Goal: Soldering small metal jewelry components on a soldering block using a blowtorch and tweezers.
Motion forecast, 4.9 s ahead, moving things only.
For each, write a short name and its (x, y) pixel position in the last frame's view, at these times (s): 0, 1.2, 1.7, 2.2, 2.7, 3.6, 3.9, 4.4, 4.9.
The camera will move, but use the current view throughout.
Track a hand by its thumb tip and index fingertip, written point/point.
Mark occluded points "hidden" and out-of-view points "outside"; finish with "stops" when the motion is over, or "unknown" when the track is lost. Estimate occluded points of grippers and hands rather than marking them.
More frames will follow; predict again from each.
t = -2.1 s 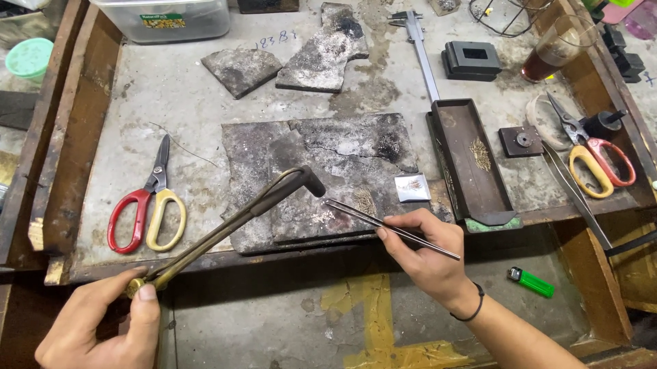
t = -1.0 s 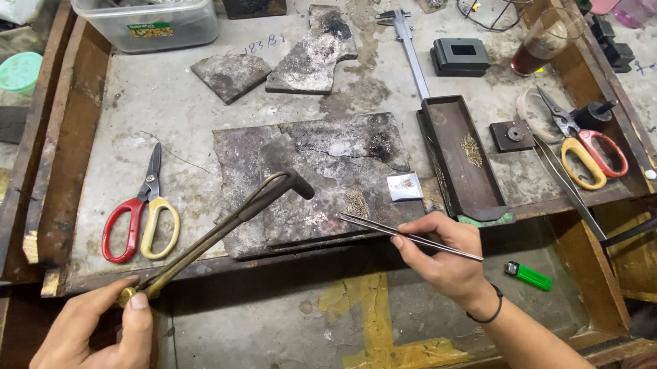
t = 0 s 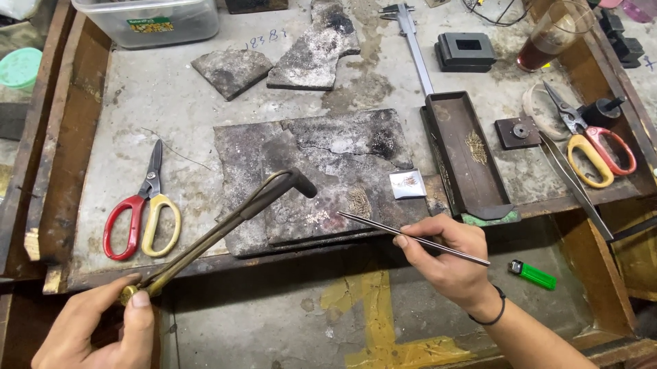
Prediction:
brass blowtorch: (221, 232) (225, 232) (237, 237) (247, 240) (247, 241) (249, 242) (249, 242) (250, 242) (237, 235)
left hand: (137, 290)/(133, 274) (139, 288)/(135, 276) (151, 289)/(148, 275) (165, 287)/(164, 274) (166, 286)/(165, 274) (170, 286)/(166, 275) (169, 286)/(166, 273) (170, 284)/(167, 273) (153, 287)/(152, 272)

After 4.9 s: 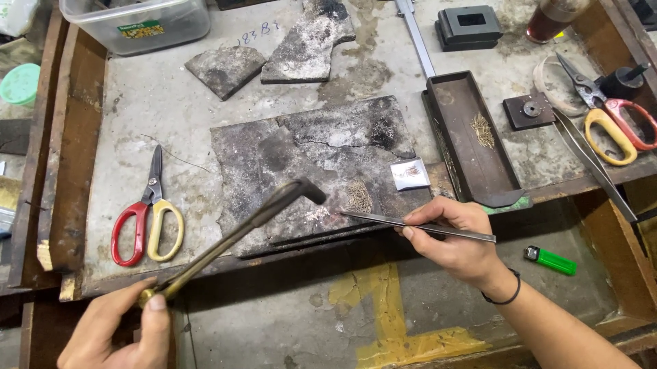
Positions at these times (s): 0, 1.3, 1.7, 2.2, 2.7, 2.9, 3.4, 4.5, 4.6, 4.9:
brass blowtorch: (234, 237) (215, 228) (218, 232) (221, 232) (221, 233) (221, 233) (223, 233) (228, 233) stops
steel tweezers: (419, 225) (461, 219) (435, 222) (436, 224) (438, 225) (438, 225) (412, 219) (402, 221) stops
left hand: (153, 293)/(152, 278) (135, 300)/(135, 279) (140, 298)/(133, 280) (140, 295)/(133, 279) (139, 294)/(134, 280) (140, 292)/(134, 281) (143, 290)/(138, 280) (152, 286)/(149, 274) stops
right hand: (405, 230)/(410, 224) (439, 221)/(445, 208) (420, 225)/(425, 216) (419, 225)/(424, 217) (420, 226)/(425, 221) (420, 226)/(425, 219) (398, 221)/(403, 214) (390, 224)/(394, 218) stops

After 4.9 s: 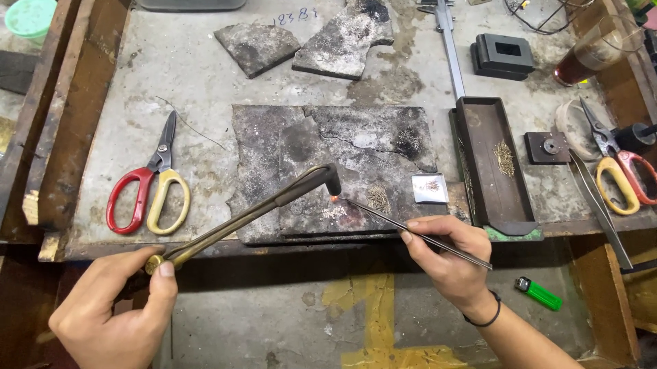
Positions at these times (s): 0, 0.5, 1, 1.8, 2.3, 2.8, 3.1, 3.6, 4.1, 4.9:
brass blowtorch: (244, 216) (245, 217) (246, 218) (229, 210) (226, 211) (229, 211) (232, 214) (240, 219) stops
steel tweezers: (419, 234) (416, 232) (414, 230) (515, 226) (491, 245) (466, 254) (444, 249) (408, 240) stops
left hand: (159, 257)/(156, 246) (159, 258)/(156, 247) (159, 258)/(157, 246) (145, 266)/(135, 246) (141, 266)/(132, 248) (142, 264)/(135, 247) (145, 261)/(140, 249) (155, 259)/(151, 248) stops
right hand: (404, 234)/(411, 227) (402, 232)/(409, 227) (401, 232)/(408, 225) (495, 220)/(496, 216) (464, 239)/(472, 235) (444, 251)/(451, 248) (426, 255)/(433, 241) (397, 247)/(402, 235) stops

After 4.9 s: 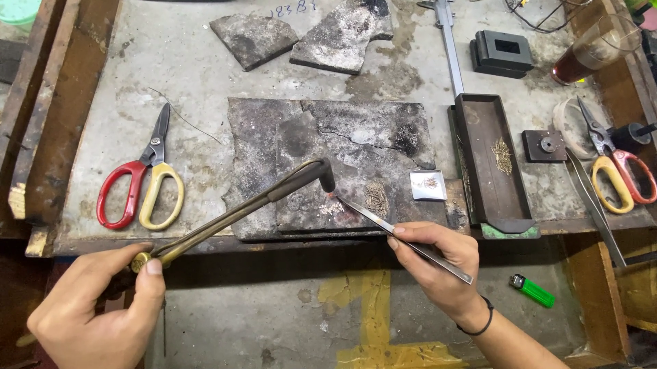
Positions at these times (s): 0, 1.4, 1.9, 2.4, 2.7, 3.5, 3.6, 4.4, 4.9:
brass blowtorch: (234, 213) (222, 206) stops
steel tweezers: (403, 238) (516, 222) (456, 247) (450, 245) (446, 249) (446, 248) (445, 250) (442, 255) (439, 248)
left hand: (148, 255)/(142, 243) (138, 261)/(127, 244) (135, 260)/(130, 243) stops
right hand: (392, 244)/(397, 234) (494, 219)/(497, 208) (438, 244)/(446, 238) (431, 243)/(438, 236) (429, 248)/(438, 241) (427, 246)/(433, 241) (425, 248)/(431, 243) (424, 252)/(431, 245) (420, 248)/(427, 239)

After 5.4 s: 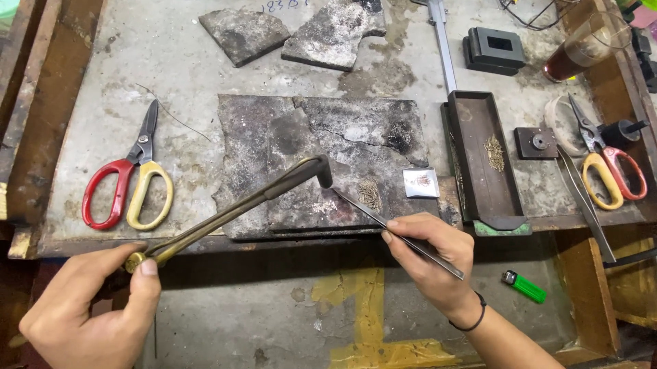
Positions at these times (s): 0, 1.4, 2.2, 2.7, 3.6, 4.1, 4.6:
brass blowtorch: (230, 211) (230, 209) (229, 210) (207, 198) (203, 195) (222, 201) (220, 199)
steel tweezers: (397, 233) (395, 235) (393, 235) (503, 234) (520, 221) (460, 251) (447, 255)
left hand: (141, 255)/(137, 241) (141, 254)/(137, 241) (142, 254)/(138, 240) (110, 269)/(106, 248) (118, 255)/(111, 234) (131, 265)/(125, 244) (130, 266)/(126, 244)
right hand: (385, 236)/(390, 226) (383, 236)/(388, 230) (382, 236)/(386, 231) (478, 225)/(483, 224) (506, 220)/(501, 213) (445, 248)/(451, 245) (429, 253)/(434, 250)

